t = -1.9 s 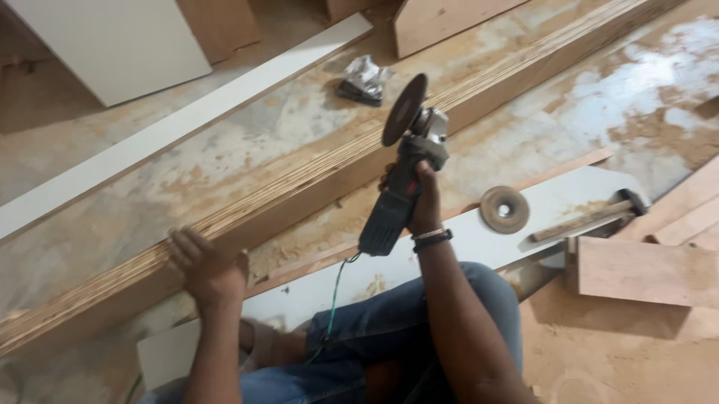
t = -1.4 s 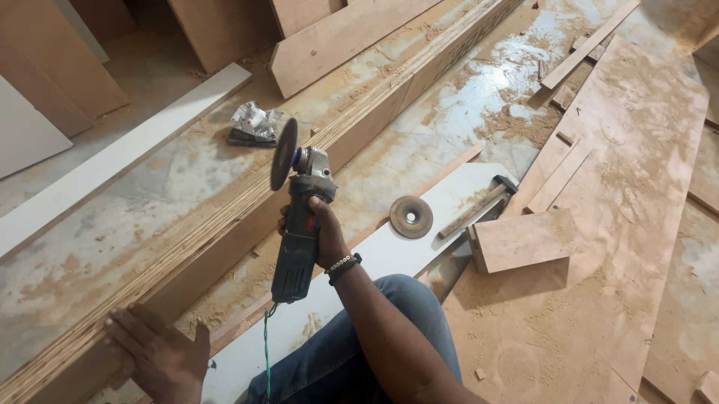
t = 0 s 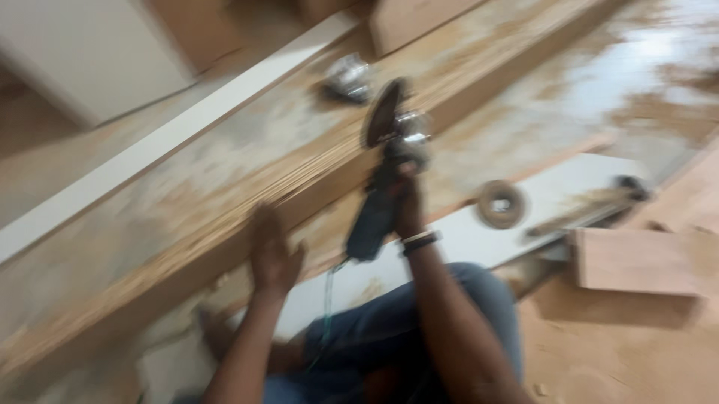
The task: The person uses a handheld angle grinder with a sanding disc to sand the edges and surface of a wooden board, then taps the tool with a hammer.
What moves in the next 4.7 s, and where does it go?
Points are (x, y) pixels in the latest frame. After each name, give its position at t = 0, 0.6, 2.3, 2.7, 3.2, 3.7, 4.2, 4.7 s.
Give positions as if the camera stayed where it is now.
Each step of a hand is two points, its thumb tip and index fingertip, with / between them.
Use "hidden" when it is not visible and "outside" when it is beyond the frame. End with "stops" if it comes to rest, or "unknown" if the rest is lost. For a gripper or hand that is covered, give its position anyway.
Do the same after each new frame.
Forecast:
angle grinder with sanding disc: (384, 174) (395, 167) hidden (398, 189) (391, 162) (388, 163) (381, 167) (350, 188)
left hand: (304, 240)/(270, 204) (235, 248)/(201, 224) (2, 350)/outside (161, 274)/(120, 267) (199, 221)/(184, 238) (237, 215)/(179, 206) (293, 246)/(237, 210) (339, 257)/(316, 228)

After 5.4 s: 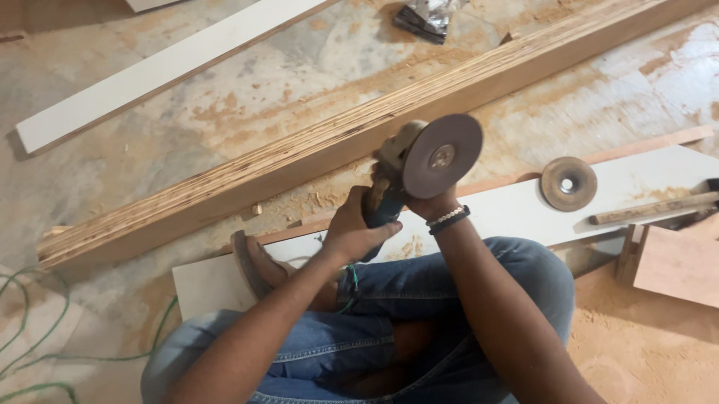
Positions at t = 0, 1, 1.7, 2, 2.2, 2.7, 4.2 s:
angle grinder with sanding disc: (407, 177) (374, 208) (376, 204) (375, 216) (376, 206) (374, 207) (365, 215)
left hand: (396, 226)/(373, 196) (382, 238)/(369, 211) (369, 235)/(356, 210) (365, 237)/(355, 216) (377, 240)/(369, 207) (389, 211)/(372, 188) (365, 231)/(356, 207)
right hand: (432, 141)/(392, 137) (439, 127)/(418, 152) (406, 153)/(414, 172) (397, 169)/(411, 184) (397, 172)/(400, 173) (385, 176)/(386, 159) (376, 186)/(392, 183)

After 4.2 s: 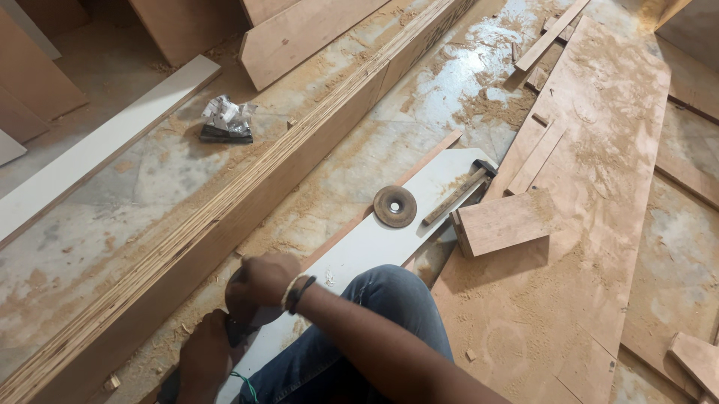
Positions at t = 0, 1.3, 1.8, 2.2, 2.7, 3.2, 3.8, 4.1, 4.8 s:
angle grinder with sanding disc: (236, 325) (227, 311) (229, 317) (227, 319) (232, 318) (229, 318) (230, 318) (232, 316) (229, 322)
right hand: (230, 293)/(248, 280) (224, 341)/(225, 322) (241, 282)/(251, 251) (239, 310)/(240, 295) (247, 276)/(252, 245) (228, 329)/(238, 320) (213, 313)/(207, 285) (242, 274)/(257, 252) (224, 307)/(226, 276)

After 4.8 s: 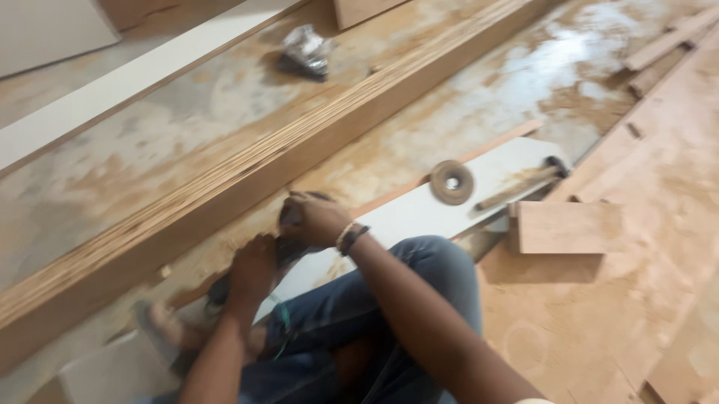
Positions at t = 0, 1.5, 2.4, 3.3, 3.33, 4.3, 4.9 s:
angle grinder with sanding disc: (281, 247) (282, 245) (293, 235) (284, 242) stops
right hand: (283, 231)/(288, 204) (285, 235)/(288, 205) (276, 269)/(284, 246) (305, 223)/(313, 195) (306, 222)/(313, 195) (284, 222)/(294, 195) (293, 200)/(296, 196)

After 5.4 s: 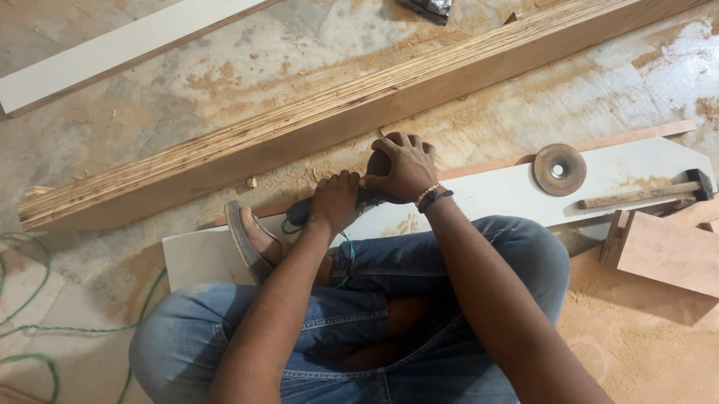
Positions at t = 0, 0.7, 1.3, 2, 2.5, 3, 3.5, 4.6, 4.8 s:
right hand: (361, 187)/(375, 147) (372, 178)/(366, 157) (372, 157)/(369, 144) (386, 169)/(391, 149) (372, 176)/(384, 149) (385, 164)/(404, 143) (364, 177)/(383, 142) (363, 210)/(380, 223) (361, 187)/(369, 198)

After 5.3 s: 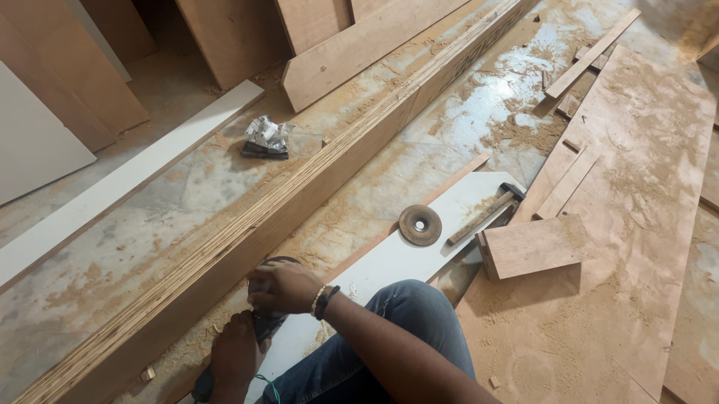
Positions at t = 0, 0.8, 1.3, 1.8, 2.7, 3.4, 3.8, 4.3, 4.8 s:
right hand: (251, 306)/(248, 280) (273, 305)/(295, 290) (243, 323)/(240, 292) (236, 326)/(242, 282) (270, 337)/(286, 279) (252, 355)/(264, 291) (237, 326)/(263, 268) (245, 310)/(266, 256) (236, 322)/(254, 261)

